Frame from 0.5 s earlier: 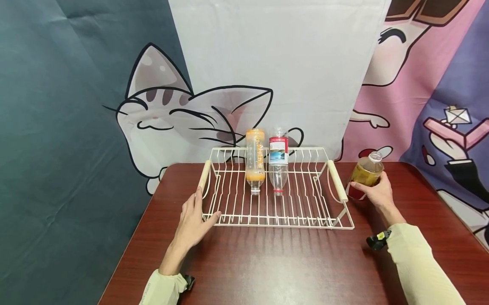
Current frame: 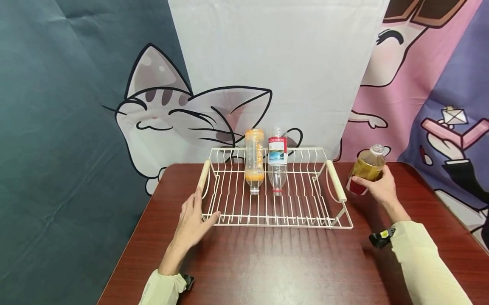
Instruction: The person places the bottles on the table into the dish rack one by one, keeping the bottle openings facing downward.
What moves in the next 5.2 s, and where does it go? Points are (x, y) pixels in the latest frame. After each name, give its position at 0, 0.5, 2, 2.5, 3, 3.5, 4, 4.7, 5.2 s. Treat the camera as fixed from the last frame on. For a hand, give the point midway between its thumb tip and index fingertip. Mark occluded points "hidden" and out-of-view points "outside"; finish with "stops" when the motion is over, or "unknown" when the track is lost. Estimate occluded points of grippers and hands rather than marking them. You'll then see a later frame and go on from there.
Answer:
plastic bottle with yellow and red label: (366, 170) (367, 150) (307, 149) (289, 156) (269, 167) (259, 182) (255, 187) (257, 186) (253, 180)
left hand: (207, 201) (207, 200) (206, 199) (212, 192) (237, 186) (250, 180) (255, 183) (249, 182) (233, 173)
right hand: (365, 171) (362, 152) (304, 149) (287, 158) (269, 174) (260, 186) (258, 189) (266, 185) (280, 187)

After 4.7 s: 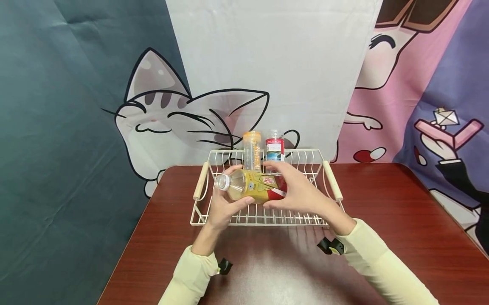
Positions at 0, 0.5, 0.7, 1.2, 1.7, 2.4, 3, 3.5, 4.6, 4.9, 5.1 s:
plastic bottle with yellow and red label: (254, 186) (250, 180) (251, 177) (256, 175) (263, 175) (298, 151) (327, 127) (317, 143) (304, 160) (301, 165) (301, 167)
left hand: (247, 182) (231, 173) (229, 172) (233, 171) (240, 172) (231, 184) (212, 193) (210, 199) stops
right hand: (263, 185) (277, 187) (269, 188) (271, 180) (278, 176) (312, 150) (339, 120) (323, 130) (306, 146) (303, 151) (303, 152)

